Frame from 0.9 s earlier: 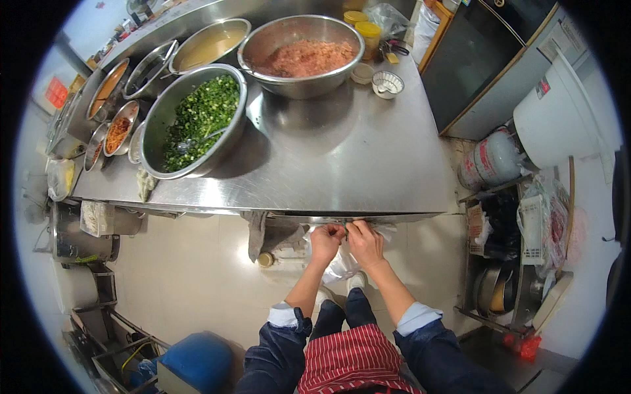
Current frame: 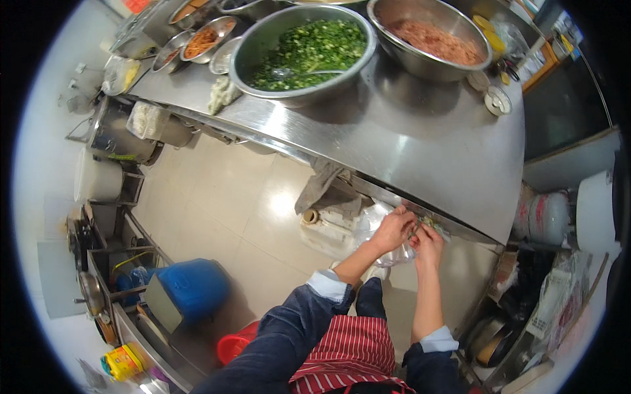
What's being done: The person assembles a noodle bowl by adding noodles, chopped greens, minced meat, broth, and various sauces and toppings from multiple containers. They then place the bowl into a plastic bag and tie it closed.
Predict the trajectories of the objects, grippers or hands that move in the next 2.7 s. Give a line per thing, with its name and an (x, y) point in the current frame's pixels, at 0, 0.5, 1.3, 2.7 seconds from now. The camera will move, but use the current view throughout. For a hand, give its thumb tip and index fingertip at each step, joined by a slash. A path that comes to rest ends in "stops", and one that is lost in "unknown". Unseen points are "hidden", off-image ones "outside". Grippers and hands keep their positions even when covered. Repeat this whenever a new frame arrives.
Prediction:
crumpled pale cleaning rag: (223, 94) (223, 94) (223, 94) (379, 156)
left hand: (412, 225)/(412, 221) (402, 221)/(403, 217) (368, 199)/(362, 198) (391, 181)/(386, 165)
right hand: (417, 226)/(416, 224) (411, 227)/(414, 228) (412, 225)/(415, 230) (413, 340)/(411, 342)

